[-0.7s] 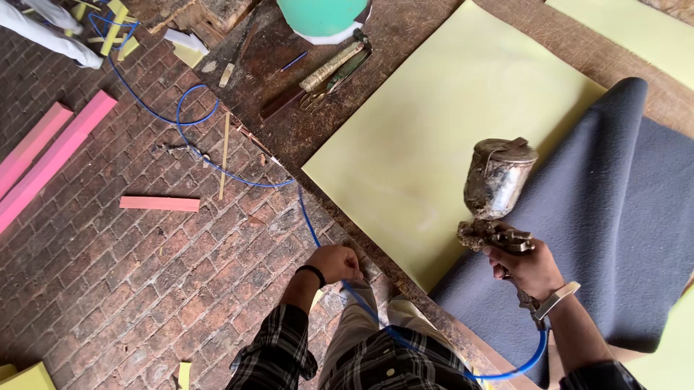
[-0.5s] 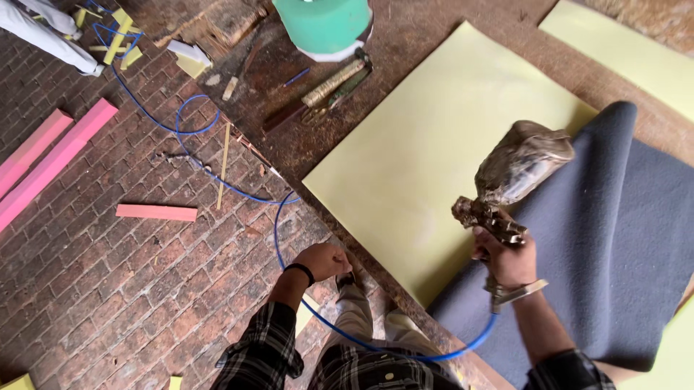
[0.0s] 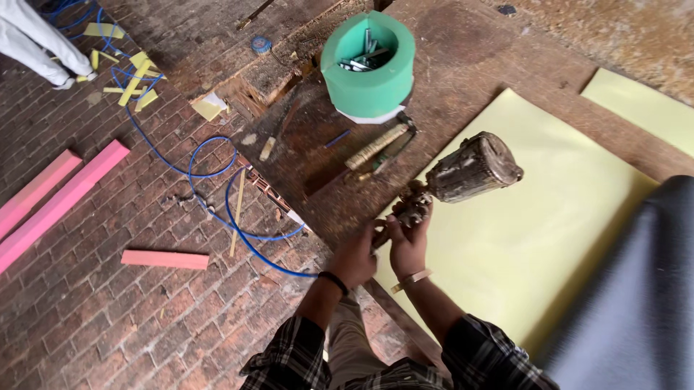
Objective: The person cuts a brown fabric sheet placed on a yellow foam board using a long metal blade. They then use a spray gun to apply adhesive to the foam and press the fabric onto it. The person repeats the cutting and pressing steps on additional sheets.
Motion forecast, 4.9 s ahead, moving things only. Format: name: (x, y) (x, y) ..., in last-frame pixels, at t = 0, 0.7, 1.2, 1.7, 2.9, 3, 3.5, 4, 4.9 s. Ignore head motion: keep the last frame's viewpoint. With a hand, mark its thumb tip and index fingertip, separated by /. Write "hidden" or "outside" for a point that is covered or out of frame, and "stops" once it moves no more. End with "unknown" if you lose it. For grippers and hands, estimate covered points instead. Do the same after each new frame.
metal spray gun with cup: (434, 190) (370, 154) (367, 159) (367, 132) (343, 127) stops
brown fabric sheet with grey backing: (640, 303) (640, 303) (640, 303) outside (640, 353) (651, 361) (572, 338) (521, 289) (552, 282)
blue air hose: (233, 211) (221, 163) stops
left hand: (375, 257)/(380, 227) (317, 173)/(325, 168) (318, 174)/(328, 158) (353, 165)/(352, 144) outside outside (430, 289)/(425, 277) (362, 241)/(351, 237) (484, 262)/(490, 240)
right hand: (392, 221)/(428, 197) (343, 168)/(358, 151) (423, 224)/(428, 218) outside outside outside outside (595, 205)/(576, 198) (509, 202)/(500, 211)

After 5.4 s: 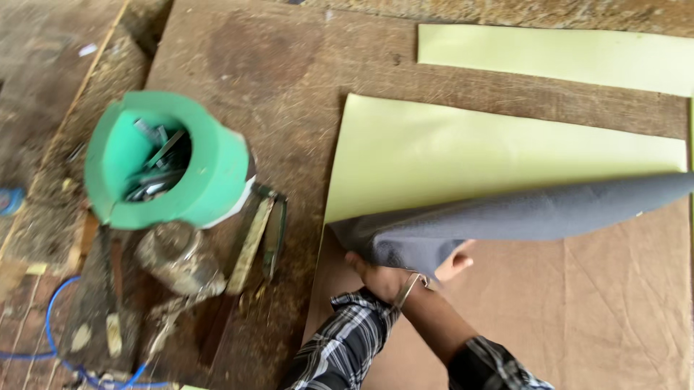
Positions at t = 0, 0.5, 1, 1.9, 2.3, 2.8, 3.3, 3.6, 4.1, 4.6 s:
metal spray gun with cup: (186, 282) (186, 282) (186, 282) (186, 282) (186, 282) (186, 282) (186, 282) (186, 282) (213, 285) (215, 280)
brown fabric sheet with grey backing: (520, 276) (500, 223) (484, 240) (484, 240) (484, 240) (464, 235) (444, 243) (411, 256) (445, 255) (445, 255)
left hand: (442, 249)/(431, 232) (428, 153)/(427, 119) (403, 120)/(387, 88) (402, 319)/(379, 285) (473, 357)/(449, 317) outside/(548, 384) outside (367, 366)/(374, 349) (251, 310)/(237, 295) (213, 299)/(204, 294)
right hand: (374, 286)/(374, 258) (443, 170)/(464, 146) (464, 122)/(489, 100) outside/(455, 368) outside/(558, 380) outside (538, 363)/(530, 328) (390, 358)/(380, 325) (338, 331)/(338, 315) (332, 325)/(335, 311)

